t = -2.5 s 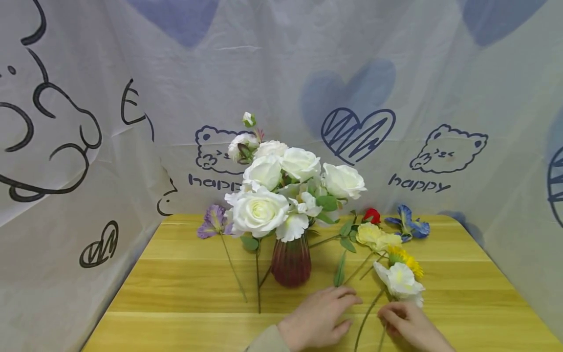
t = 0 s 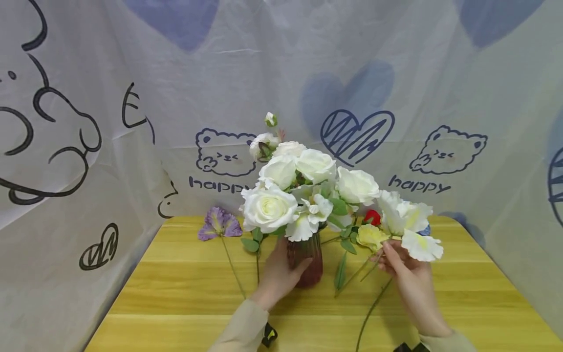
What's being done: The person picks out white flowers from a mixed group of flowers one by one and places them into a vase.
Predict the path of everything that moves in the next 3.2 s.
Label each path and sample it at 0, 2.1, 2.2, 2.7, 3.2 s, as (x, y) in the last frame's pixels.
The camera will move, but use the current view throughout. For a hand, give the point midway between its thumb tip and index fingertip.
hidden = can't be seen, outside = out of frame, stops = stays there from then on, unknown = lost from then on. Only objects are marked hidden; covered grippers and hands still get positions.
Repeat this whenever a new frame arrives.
white iris flower: (406, 225) (358, 210) (359, 209) (348, 206) hidden
right hand: (376, 240) (358, 214) (358, 209) (335, 213) unknown

